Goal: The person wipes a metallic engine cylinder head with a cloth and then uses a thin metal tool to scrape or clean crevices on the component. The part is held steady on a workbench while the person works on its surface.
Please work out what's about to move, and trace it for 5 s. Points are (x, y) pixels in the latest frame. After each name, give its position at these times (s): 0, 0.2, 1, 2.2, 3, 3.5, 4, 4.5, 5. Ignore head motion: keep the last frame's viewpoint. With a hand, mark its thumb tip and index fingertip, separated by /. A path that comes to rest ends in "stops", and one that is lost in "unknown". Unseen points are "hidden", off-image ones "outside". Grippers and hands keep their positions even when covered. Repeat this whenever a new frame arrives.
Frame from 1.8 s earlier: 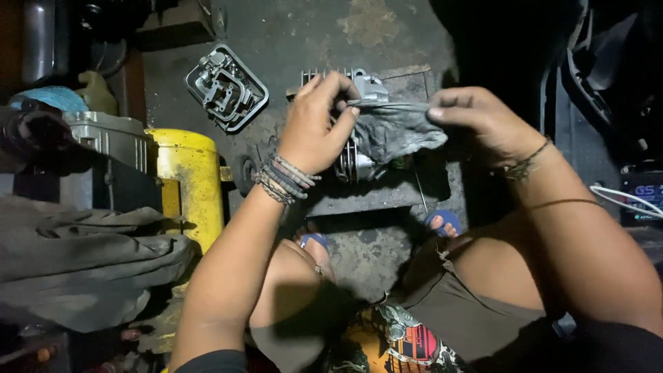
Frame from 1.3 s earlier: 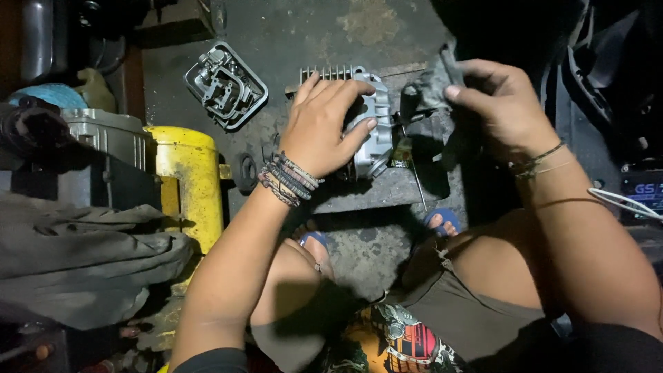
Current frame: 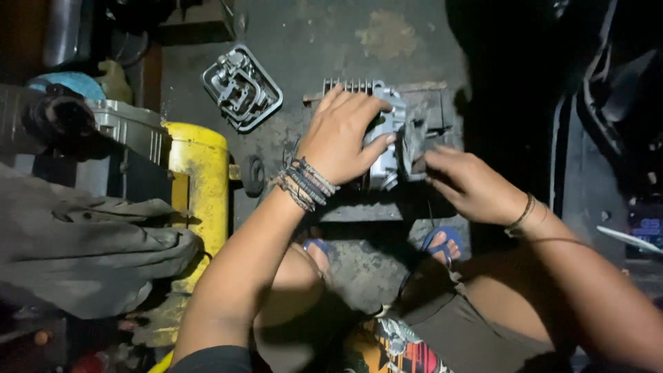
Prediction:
grey cleaning cloth: (416, 143) (413, 146) (409, 142) (406, 148) (408, 145) (404, 129) (426, 152) (408, 153) (424, 155)
right hand: (432, 180)/(410, 171) (428, 175)/(412, 171) (421, 185)/(405, 160) (421, 191)/(404, 166) (427, 173)/(408, 157) (416, 184)/(410, 177) (435, 198)/(416, 173) (416, 189)/(403, 172) (446, 138)/(437, 142)

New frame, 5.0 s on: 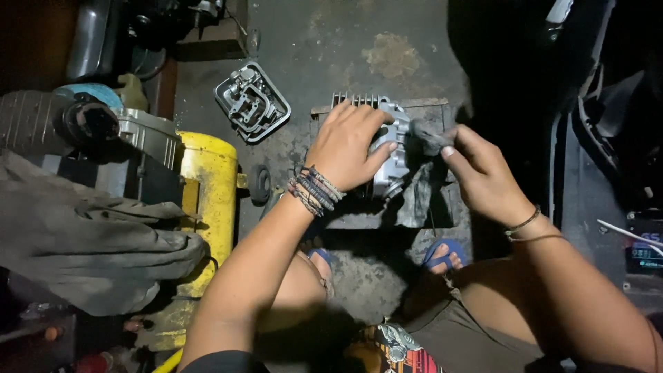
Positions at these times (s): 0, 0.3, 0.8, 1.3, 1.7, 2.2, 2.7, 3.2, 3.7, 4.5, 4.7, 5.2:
grey cleaning cloth: (425, 164) (390, 165) (391, 140) (389, 109) (388, 96) (384, 97) (406, 151) (442, 152) (409, 160) (404, 167) (437, 166) (403, 166)
left hand: (391, 146)/(391, 123) (378, 127)/(376, 106) (372, 124)/(374, 102) (368, 117)/(365, 88) (373, 121)/(366, 87) (372, 115)/(365, 84) (371, 116)/(366, 88) (370, 116)/(366, 90) (375, 119)/(366, 93) (379, 124)/(367, 94) (378, 123)/(366, 93) (382, 129)/(367, 95)
right hand: (446, 148)/(437, 152) (385, 217)/(388, 208) (394, 188)/(384, 170) (383, 136)/(383, 140) (385, 142)/(387, 130) (391, 144)/(387, 133) (418, 180)/(427, 188) (478, 118)/(463, 121) (399, 197)/(404, 192) (405, 194)/(408, 192) (458, 134)/(453, 141) (408, 184)/(412, 186)

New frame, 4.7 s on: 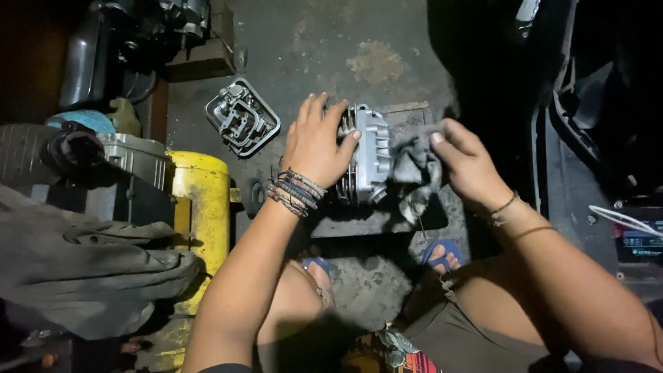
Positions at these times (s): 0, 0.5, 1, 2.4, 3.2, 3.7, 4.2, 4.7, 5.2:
grey cleaning cloth: (418, 171) (385, 173) (406, 141) (409, 161) (385, 168) (388, 172) (395, 173) stops
right hand: (436, 138)/(431, 145) (390, 191)/(395, 192) (395, 182)/(394, 180) (410, 146)/(418, 155) (401, 184)/(394, 179) (403, 191)/(399, 187) (412, 176)/(409, 183) (409, 162)/(399, 167) (411, 160)/(403, 165)

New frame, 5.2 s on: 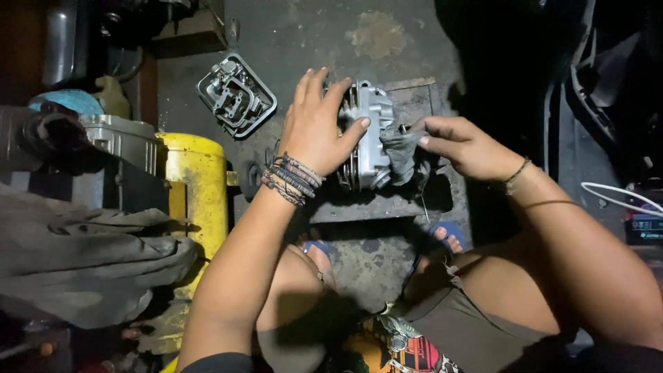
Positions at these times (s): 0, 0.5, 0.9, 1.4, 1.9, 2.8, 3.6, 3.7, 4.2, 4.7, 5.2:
grey cleaning cloth: (401, 151) (403, 150) (400, 150) (402, 157) (398, 146) (411, 168) (405, 141) (404, 137) (400, 137) (400, 132) (422, 112)
right hand: (418, 141)/(409, 147) (419, 138)/(409, 143) (414, 137)/(408, 144) (413, 144)/(405, 156) (425, 168)/(412, 157) (411, 144)/(403, 137) (391, 145)/(401, 142) (401, 137)/(410, 132) (391, 144)/(401, 132) (390, 140)/(395, 130) (431, 93)/(435, 90)

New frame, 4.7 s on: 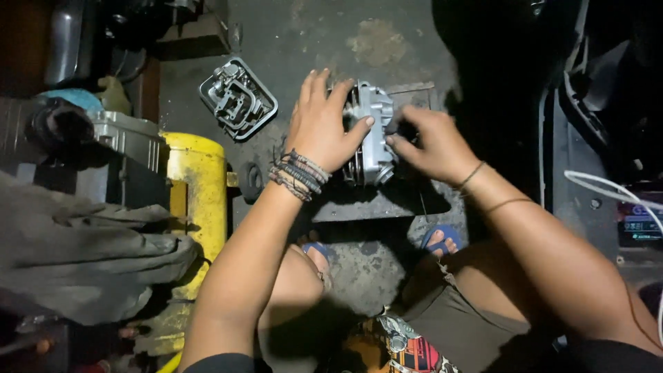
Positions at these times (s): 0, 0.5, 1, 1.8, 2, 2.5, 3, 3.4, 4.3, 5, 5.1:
grey cleaning cloth: (400, 133) (421, 113) (402, 145) (405, 156) (403, 177) (410, 144) (416, 139) (407, 130) (411, 169) (394, 143) (416, 123)
left hand: (369, 119)/(350, 80) (372, 119)/(351, 80) (371, 119)/(352, 80) (373, 122)/(358, 81) (374, 121)/(357, 83) (374, 123)/(359, 84) (375, 123)/(359, 84) (375, 125)/(360, 85) (377, 128)/(364, 87) stops
right hand: (390, 140)/(396, 131) (430, 95)/(434, 93) (395, 153)/(391, 135) (398, 155)/(398, 151) (409, 139)/(404, 136) (415, 134)/(409, 131) (422, 133)/(421, 129) (394, 137)/(395, 128) (416, 158)/(407, 160) (399, 149)/(403, 131) (419, 117)/(434, 114)

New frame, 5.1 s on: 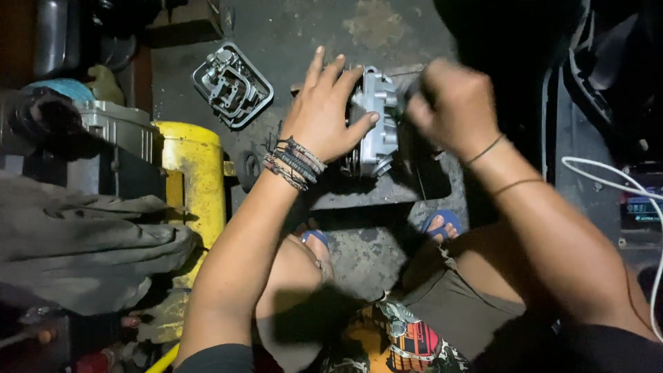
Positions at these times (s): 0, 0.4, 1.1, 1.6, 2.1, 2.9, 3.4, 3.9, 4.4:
grey cleaning cloth: (414, 106) (395, 127) (396, 123) (404, 120) (430, 104) (420, 119) (427, 115) (407, 119) (428, 112)
left hand: (374, 116)/(360, 68) (376, 116)/(359, 67) (372, 110)/(358, 68) (371, 106)/(356, 69) (373, 102)/(352, 66) stops
right hand: (418, 100)/(433, 96) (397, 137)/(400, 119) (398, 129)/(405, 113) (393, 127)/(384, 104) (423, 103)/(431, 91) (402, 116)/(404, 99) (422, 110)/(432, 88) (396, 117)/(398, 115) (424, 104)/(417, 100)

